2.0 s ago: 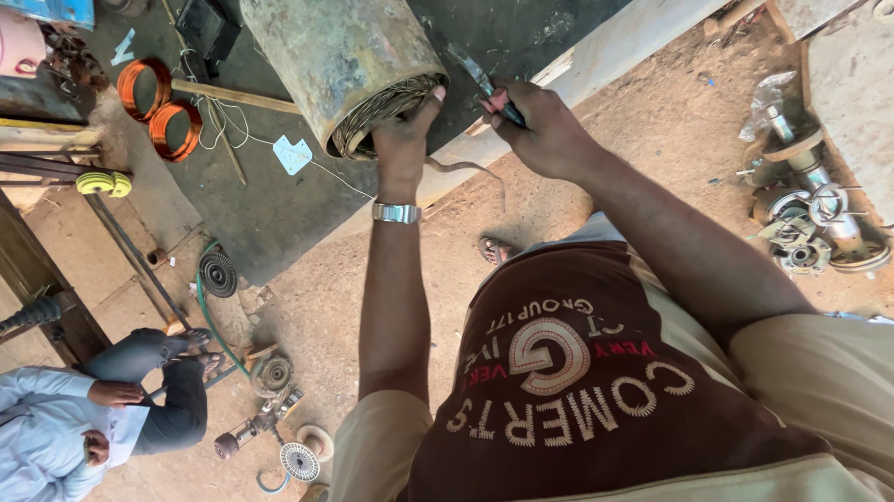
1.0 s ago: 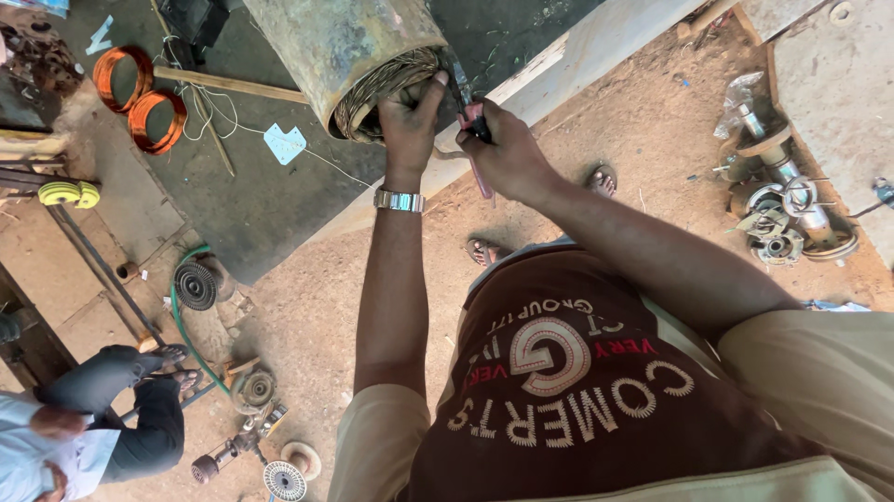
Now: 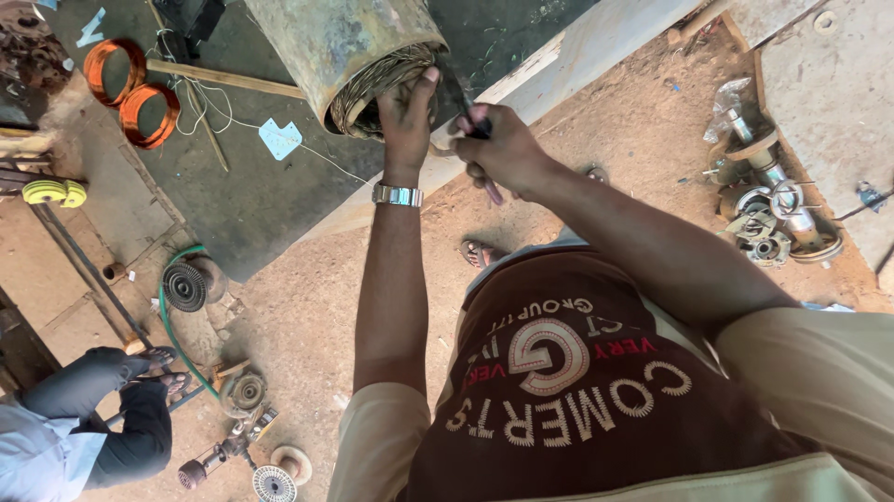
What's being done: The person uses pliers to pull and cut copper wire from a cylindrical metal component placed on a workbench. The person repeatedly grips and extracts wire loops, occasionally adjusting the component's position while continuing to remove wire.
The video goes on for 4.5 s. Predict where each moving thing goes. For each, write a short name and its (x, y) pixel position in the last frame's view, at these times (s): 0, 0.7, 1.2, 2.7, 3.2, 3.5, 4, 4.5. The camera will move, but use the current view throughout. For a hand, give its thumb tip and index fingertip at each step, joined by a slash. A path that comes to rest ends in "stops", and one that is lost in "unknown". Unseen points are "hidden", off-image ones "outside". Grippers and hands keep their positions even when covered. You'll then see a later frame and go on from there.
cylindrical metal stator with wire windings: (352, 50) (352, 43) (348, 40) hidden hidden outside (316, 15) (301, 11)
red-handled pliers: (468, 117) (583, 121) (575, 121) (470, 142) (485, 138) (457, 126) (430, 70) (475, 51)
left hand: (430, 70)/(435, 84) (449, 74)/(424, 111) (443, 65)/(421, 74) unknown
right hand: (456, 146)/(462, 138) (572, 147)/(567, 134) (567, 145)/(561, 139) (484, 166)/(476, 160) (478, 154)/(468, 143) (484, 148)/(470, 136) (449, 69)/(453, 53) (479, 51)/(461, 25)

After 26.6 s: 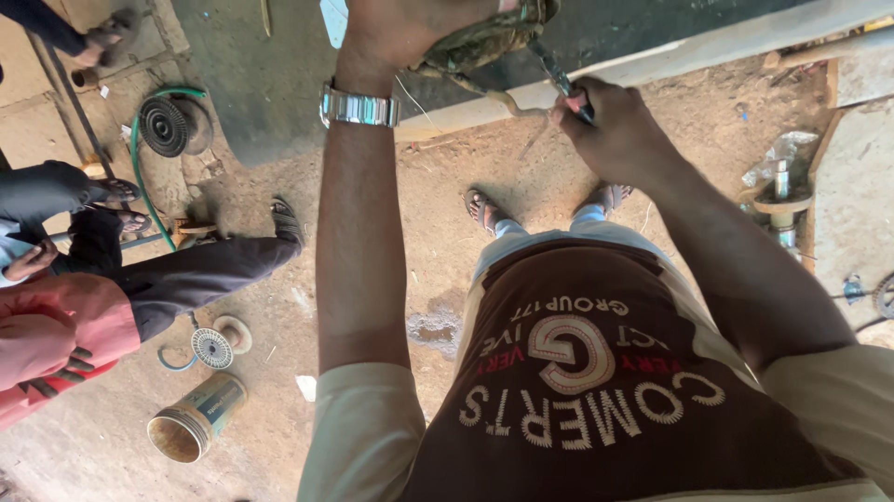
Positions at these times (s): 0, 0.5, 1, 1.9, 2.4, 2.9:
red-handled pliers: (564, 86) (612, 40) outside (588, 96) (577, 81) (585, 80)
right hand: (552, 113)/(560, 116) (624, 52)/(636, 19) outside (584, 128)/(582, 119) (561, 106)/(564, 99) (575, 130)/(573, 120)

